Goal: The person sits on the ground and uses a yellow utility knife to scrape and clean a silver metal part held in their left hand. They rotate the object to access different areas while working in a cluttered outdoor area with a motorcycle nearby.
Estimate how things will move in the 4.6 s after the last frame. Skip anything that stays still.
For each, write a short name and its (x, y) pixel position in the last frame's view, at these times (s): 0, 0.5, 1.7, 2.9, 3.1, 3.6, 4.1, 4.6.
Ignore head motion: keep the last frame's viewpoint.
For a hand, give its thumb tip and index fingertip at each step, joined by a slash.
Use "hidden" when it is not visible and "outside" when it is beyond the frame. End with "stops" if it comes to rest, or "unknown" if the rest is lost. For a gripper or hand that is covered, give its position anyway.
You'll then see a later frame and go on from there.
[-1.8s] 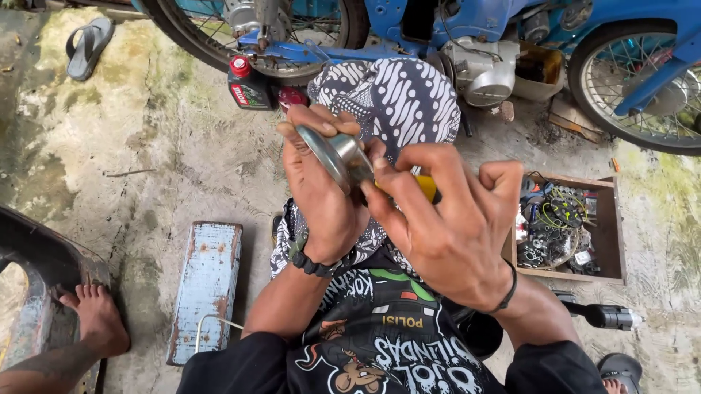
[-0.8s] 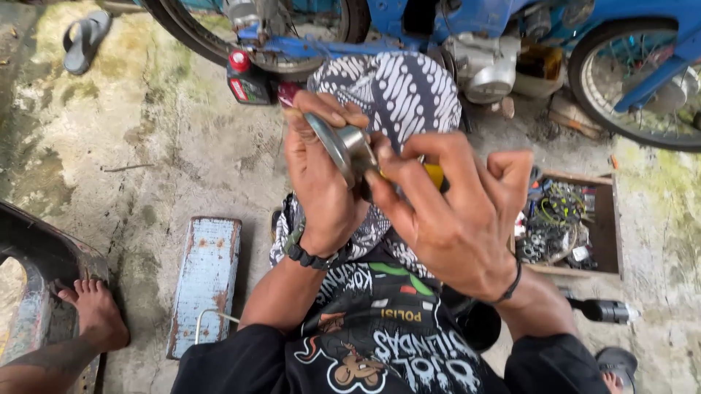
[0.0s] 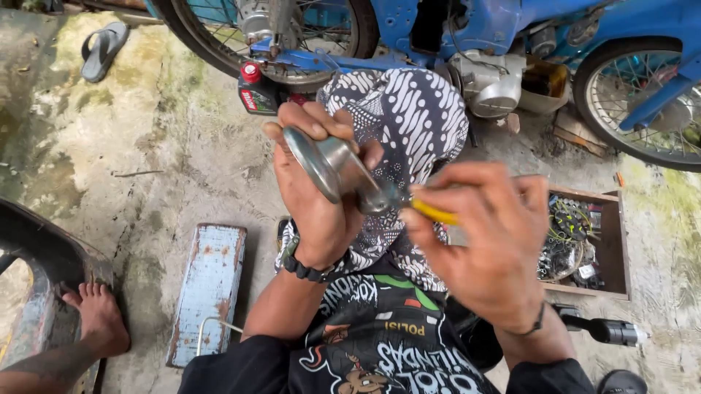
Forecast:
left hand: (274, 135)/(320, 141) (286, 149)/(334, 162) (301, 176)/(345, 155) (410, 168)/(384, 140) (417, 178)/(389, 150) (390, 163)/(384, 158) (391, 163)/(379, 165) (388, 166)/(379, 168)
right hand: (400, 212)/(421, 194) (421, 231)/(434, 181) (421, 193)/(422, 152) (456, 156)/(448, 123) (442, 165)/(444, 147) (435, 145)/(441, 137) (429, 154)/(432, 147) (426, 160)/(428, 155)

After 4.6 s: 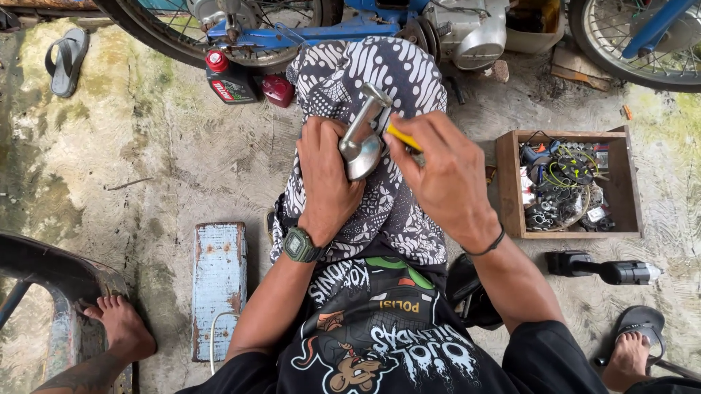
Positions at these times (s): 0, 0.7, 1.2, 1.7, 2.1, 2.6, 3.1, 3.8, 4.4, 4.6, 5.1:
left hand: (357, 144)/(345, 148) (351, 151)/(346, 145) (355, 150)/(350, 148) (356, 150)/(352, 149) (391, 169)/(358, 124) (340, 121)/(349, 126) (313, 134)/(336, 134) (351, 138)/(353, 128) (350, 139)/(344, 133) (349, 139)/(343, 133) (356, 142)/(349, 137)
right hand: (391, 134)/(395, 127) (391, 134)/(396, 129) (398, 118)/(405, 113) (393, 130)/(398, 119) (394, 133)/(402, 120) (464, 147)/(458, 123) (484, 166)/(488, 143) (436, 177)/(453, 164) (411, 169)/(435, 155) (382, 159)/(395, 142) (396, 168)/(408, 150)

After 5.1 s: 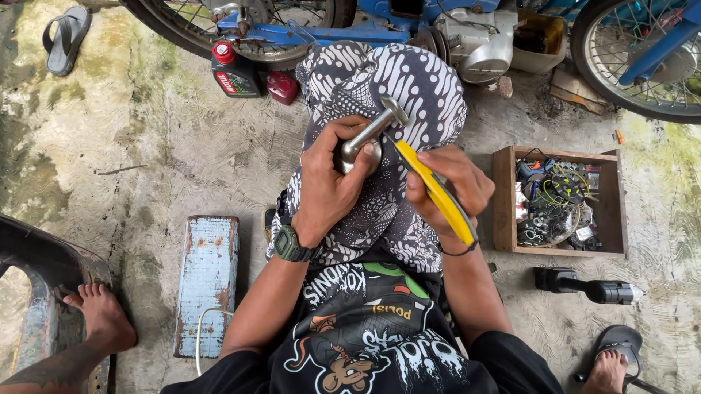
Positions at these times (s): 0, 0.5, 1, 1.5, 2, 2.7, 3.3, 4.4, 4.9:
left hand: (369, 144)/(361, 138) (368, 144)/(362, 138) (367, 144)/(361, 136) (367, 145)/(360, 137) (367, 144)/(361, 134) (361, 190)/(368, 182) (332, 173)/(344, 165) (332, 162)/(336, 158) (334, 161)/(335, 157)
right hand: (406, 172)/(419, 156) (406, 169)/(416, 152) (404, 182)/(411, 163) (400, 183)/(406, 158) (385, 190)/(394, 169) (420, 212)/(429, 190) (407, 211)/(423, 192) (401, 197)/(411, 184) (383, 218)/(395, 202)

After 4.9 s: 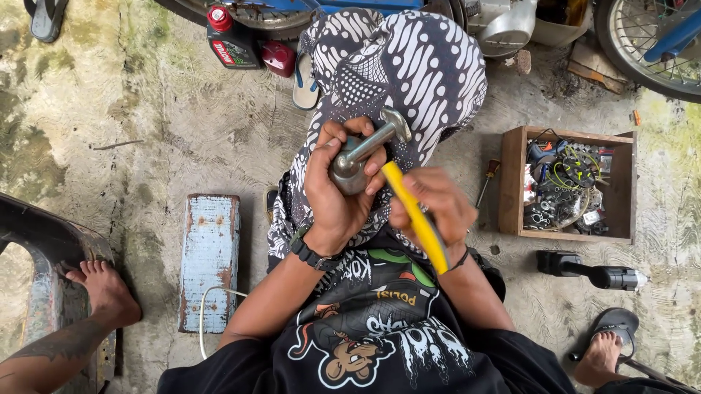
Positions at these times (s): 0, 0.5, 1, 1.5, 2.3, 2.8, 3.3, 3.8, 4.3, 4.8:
right hand: (390, 205)/(404, 188) (389, 218)/(399, 196) (409, 182)/(421, 166) (392, 204)/(405, 186) (390, 205)/(403, 190) (402, 201)/(416, 180) (397, 208)/(408, 186) (385, 203)/(402, 186) (403, 196)/(415, 181) (403, 196)/(414, 178)

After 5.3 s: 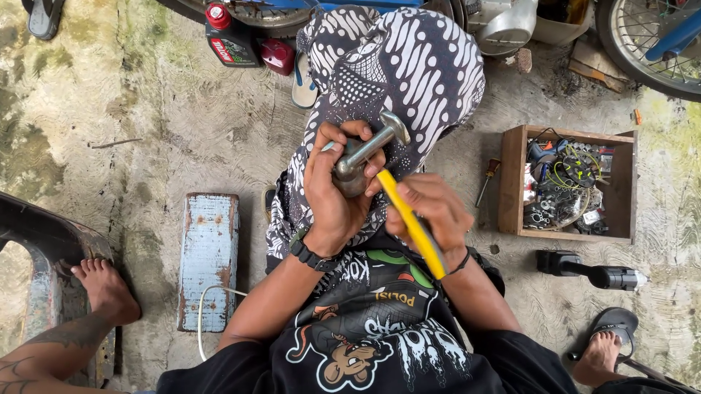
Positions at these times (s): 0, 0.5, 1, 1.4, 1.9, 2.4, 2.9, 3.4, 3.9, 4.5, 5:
right hand: (385, 212)/(399, 191) (390, 207)/(403, 191) (396, 208)/(407, 188) (392, 211)/(400, 192) (375, 210)/(389, 192) (386, 212)/(396, 194) (407, 188)/(414, 169) (394, 209)/(402, 189) (393, 210)/(404, 190) (401, 197)/(412, 184) (409, 191)/(420, 173)

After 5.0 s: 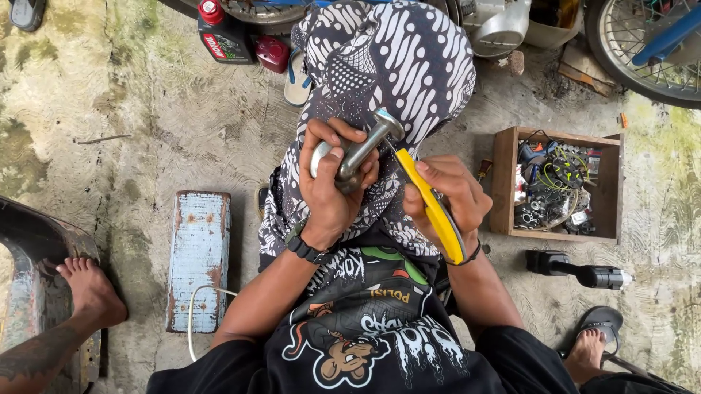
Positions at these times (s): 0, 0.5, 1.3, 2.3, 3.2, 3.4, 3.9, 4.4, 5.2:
left hand: (341, 149)/(334, 145) (341, 150)/(334, 146) (339, 152)/(334, 148) (340, 152)/(335, 140) (328, 143)/(328, 131) (332, 143)/(329, 131) (332, 145)/(325, 134) stops
right hand: (406, 187)/(417, 169) (404, 204)/(410, 181) (387, 206)/(399, 189) (428, 195)/(435, 180) (407, 191)/(414, 160) (418, 168)/(411, 149) (397, 197)/(392, 169) (404, 188)/(400, 164) (407, 193)/(403, 168)

